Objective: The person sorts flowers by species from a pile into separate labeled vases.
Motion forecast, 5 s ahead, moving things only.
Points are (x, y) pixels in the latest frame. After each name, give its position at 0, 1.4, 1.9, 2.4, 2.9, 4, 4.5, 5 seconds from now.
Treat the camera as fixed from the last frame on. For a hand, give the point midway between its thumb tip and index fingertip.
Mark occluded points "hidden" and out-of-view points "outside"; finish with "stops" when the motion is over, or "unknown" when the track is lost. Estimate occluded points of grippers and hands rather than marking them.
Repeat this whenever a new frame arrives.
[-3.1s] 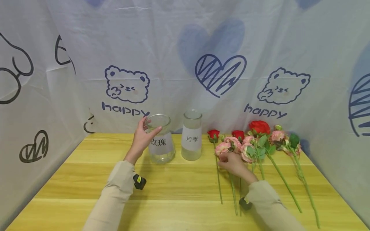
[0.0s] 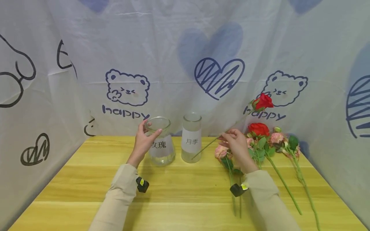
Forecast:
small red rose: (230, 129) (214, 103) (200, 102) (192, 101) (185, 100) (164, 123) stops
right hand: (220, 132) (205, 105) (194, 103) (186, 103) (179, 105) (167, 109) (180, 105) (195, 114)

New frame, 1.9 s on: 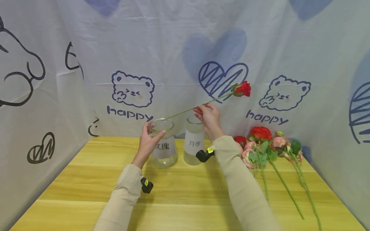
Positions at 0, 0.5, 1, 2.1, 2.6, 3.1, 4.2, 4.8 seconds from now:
small red rose: (204, 105) (196, 103) (189, 102) (168, 125) stops
right hand: (198, 106) (190, 105) (182, 107) (171, 111) (184, 107) (198, 116) (251, 137) (259, 154)

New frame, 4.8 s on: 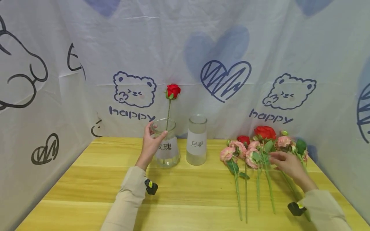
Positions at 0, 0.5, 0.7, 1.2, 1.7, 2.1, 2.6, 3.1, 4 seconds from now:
large red rose with leaves: (267, 167) (267, 167) (267, 167) (267, 166) (269, 162) (270, 154) (271, 147) (273, 138) (259, 124)
right hand: (263, 154) (262, 163) (262, 165) (262, 166) (263, 160) (263, 153) (261, 148) (257, 142) (244, 126)

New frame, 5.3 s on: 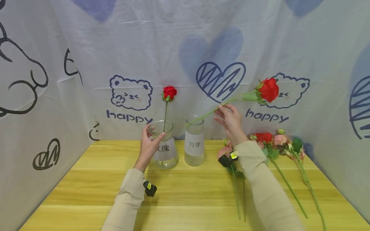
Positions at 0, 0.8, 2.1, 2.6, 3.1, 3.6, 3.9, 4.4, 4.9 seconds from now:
large red rose with leaves: (228, 103) (207, 100) (171, 101) (163, 113) (156, 125) stops
right hand: (217, 106) (197, 104) (169, 108) (163, 114) (167, 114) (184, 108) (209, 103) (228, 114) (236, 144)

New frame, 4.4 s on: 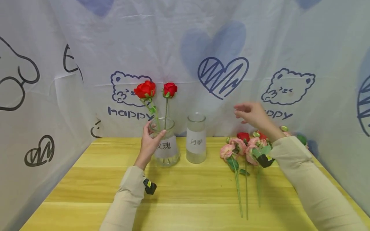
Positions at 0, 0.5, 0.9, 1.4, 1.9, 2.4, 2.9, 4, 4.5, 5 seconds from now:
small red rose: (246, 175) (246, 175) (246, 175) (246, 175) (246, 175) (246, 173) (250, 161) (262, 138) (256, 130) (245, 123)
right hand: (230, 111) (239, 142) (241, 159) (243, 169) (241, 173) (242, 170) (243, 162) (245, 144) (236, 134) (232, 123)

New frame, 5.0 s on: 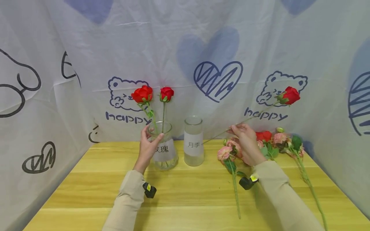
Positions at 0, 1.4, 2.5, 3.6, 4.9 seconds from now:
small red rose: (241, 124) (222, 101) (202, 99) (172, 97) (160, 122)
right hand: (228, 125) (205, 107) (188, 105) (168, 111) (176, 113)

